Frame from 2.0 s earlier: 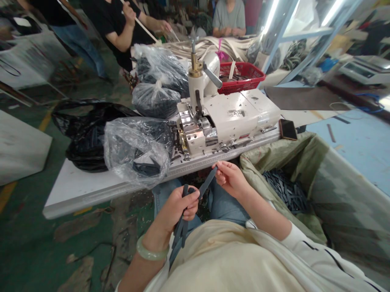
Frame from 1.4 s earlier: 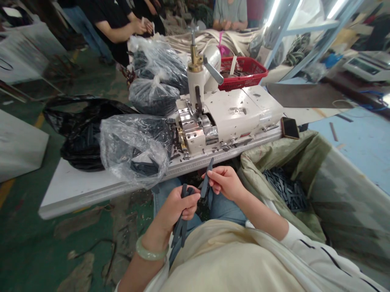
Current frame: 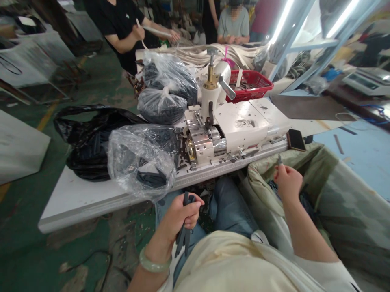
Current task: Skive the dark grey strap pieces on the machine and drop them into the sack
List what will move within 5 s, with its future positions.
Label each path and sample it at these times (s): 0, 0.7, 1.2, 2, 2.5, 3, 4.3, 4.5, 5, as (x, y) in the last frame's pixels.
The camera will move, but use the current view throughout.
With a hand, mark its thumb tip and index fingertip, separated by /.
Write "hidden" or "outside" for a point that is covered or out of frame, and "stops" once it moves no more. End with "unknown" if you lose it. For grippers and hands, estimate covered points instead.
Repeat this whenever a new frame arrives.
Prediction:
bunch of dark grey strap pieces: (183, 227) (196, 257) (197, 238) (198, 235) (192, 237) (191, 233) (178, 230) (178, 230) (197, 222)
dark grey strap piece: hidden hidden (225, 196) (224, 202) (217, 203) (221, 201) (210, 137) (223, 134) hidden
left hand: (202, 203)/(200, 205) (223, 230)/(219, 227) (213, 208)/(210, 207) (213, 208)/(210, 215) (205, 204)/(203, 207) (204, 203)/(199, 211) (188, 194)/(187, 201) (188, 195)/(188, 201) (189, 185)/(215, 191)

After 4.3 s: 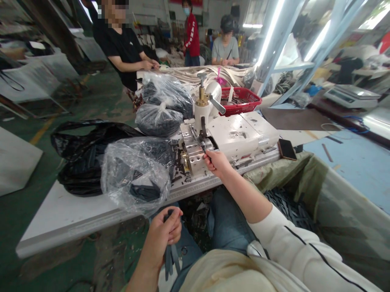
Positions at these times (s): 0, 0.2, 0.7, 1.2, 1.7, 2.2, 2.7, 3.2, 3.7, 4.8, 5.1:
bunch of dark grey strap pieces: (170, 247) (170, 247) (191, 237) (187, 255) (188, 257) (189, 256) (193, 254) (189, 255) (184, 244) (188, 236) (192, 247)
dark grey strap piece: (204, 149) (216, 146) hidden hidden hidden hidden hidden hidden hidden hidden hidden
dark grey strap piece: hidden hidden hidden hidden (212, 212) (211, 215) (218, 212) (218, 210) (205, 167) hidden hidden
left hand: (181, 207)/(181, 215) (182, 207)/(181, 215) (182, 197)/(209, 203) (194, 211)/(207, 219) (204, 220)/(205, 227) (203, 218)/(205, 233) (213, 226)/(209, 231) (207, 225)/(203, 231) (203, 214)/(201, 223) (181, 196)/(208, 206) (186, 205)/(213, 207)
right hand: (204, 148)/(207, 156) (220, 148)/(220, 157) (248, 197)/(245, 198) (201, 213)/(209, 219) (224, 200)/(223, 204) (226, 200)/(223, 202) (223, 211)/(218, 204) (225, 204)/(221, 199) (206, 169)/(206, 179) (265, 192)/(267, 187) (197, 219)/(199, 225)

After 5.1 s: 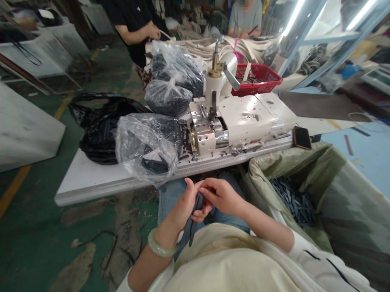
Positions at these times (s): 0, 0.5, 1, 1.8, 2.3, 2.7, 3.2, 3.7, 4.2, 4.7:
bunch of dark grey strap pieces: (195, 213) (188, 218) (188, 218) (188, 210) (174, 215) (174, 214) (186, 200) (184, 207) (174, 226) (181, 223)
dark grey strap piece: hidden (216, 181) (215, 183) (206, 185) (211, 130) (222, 127) hidden hidden hidden hidden
dark grey strap piece: hidden hidden hidden hidden hidden hidden hidden (188, 205) (203, 198) (211, 193)
left hand: (191, 176)/(216, 183) (196, 183)/(208, 199) (203, 186)/(202, 194) (201, 182)/(199, 191) (182, 179)/(184, 188) (179, 175)/(184, 185) (174, 167)/(198, 175) (178, 175)/(187, 173) (197, 194)/(199, 210) (209, 205)/(205, 211)
right hand: (201, 190)/(202, 196) (229, 167)/(232, 176) (233, 180)/(230, 178) (210, 191)/(207, 182) (214, 131)/(216, 140) (225, 126)/(224, 136) (271, 183)/(274, 182) (189, 213)/(199, 226) (218, 196)/(207, 193) (212, 200)/(205, 193)

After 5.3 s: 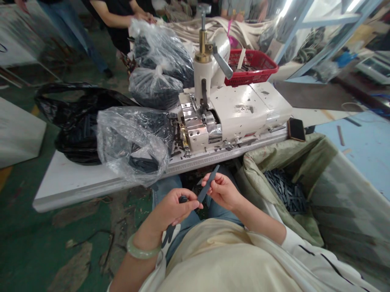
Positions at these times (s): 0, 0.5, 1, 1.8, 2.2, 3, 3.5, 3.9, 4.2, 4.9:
bunch of dark grey strap pieces: (172, 224) (170, 225) (167, 225) (180, 192) hidden hidden hidden hidden hidden hidden
dark grey strap piece: (208, 184) (204, 127) (216, 120) hidden hidden hidden hidden hidden hidden hidden
dark grey strap piece: hidden hidden hidden (185, 195) (193, 186) (197, 194) (203, 182) (202, 178) (202, 126) (271, 143)
dark grey strap piece: hidden hidden hidden hidden (172, 187) (171, 191) (179, 188) (186, 192) (178, 189) (177, 183)
left hand: (201, 202)/(200, 208) (194, 191)/(194, 202) (189, 188)/(189, 201) (175, 174)/(188, 171) (170, 174)/(177, 176) (187, 181)/(181, 189) (194, 188)/(193, 195) (202, 195)/(197, 201) (193, 187)/(191, 194) (169, 170)/(193, 177)
right hand: (211, 185)/(206, 180) (204, 130)/(206, 140) (220, 118)/(219, 129) (183, 208)/(187, 219) (198, 200)/(193, 208) (198, 205)/(193, 188) (206, 172)/(201, 178) (202, 171)/(195, 176) (203, 128)/(206, 138) (271, 146)/(262, 151)

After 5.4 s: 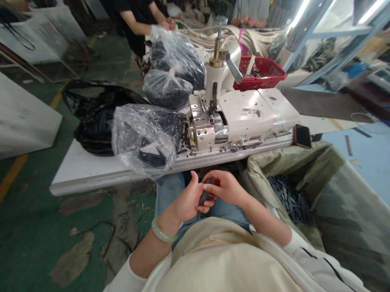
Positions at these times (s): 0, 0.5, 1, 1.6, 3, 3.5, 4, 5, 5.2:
dark grey strap piece: (205, 194) (210, 184) (211, 181) (205, 181) (210, 122) hidden hidden hidden hidden
left hand: (194, 170)/(218, 190) (203, 188)/(208, 196) (198, 184)/(199, 180) (191, 179)/(189, 168) (176, 172)/(176, 169) (153, 168)/(154, 166) (152, 168)/(164, 157) (152, 148)/(153, 147) (149, 146)/(152, 141)
right hand: (203, 184)/(203, 183) (221, 175)/(221, 176) (223, 185)/(222, 171) (220, 182)/(217, 175) (210, 124)/(212, 132) unknown

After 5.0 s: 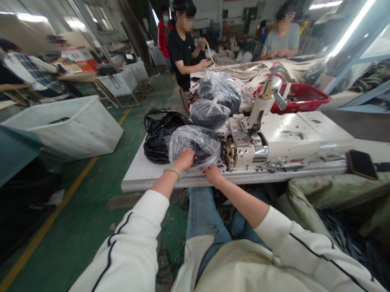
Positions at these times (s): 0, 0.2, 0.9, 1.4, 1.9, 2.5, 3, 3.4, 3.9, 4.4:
dark grey strap piece: hidden (212, 178) (245, 207) (253, 198) (260, 204) (252, 204) (252, 206) (253, 205) (247, 198) (250, 199)
dark grey strap piece: hidden hidden (239, 214) (228, 194) (235, 189) (233, 194) (232, 187) (233, 189) (232, 188) (229, 178)
left hand: (195, 159)/(195, 159) (193, 157)/(195, 153) (245, 209)/(243, 224) (241, 196)/(238, 193) (249, 193)/(248, 193) (247, 195)/(248, 195) (244, 191)/(245, 191) (245, 192)/(247, 192) (244, 191)/(246, 190) (240, 180)/(243, 183)

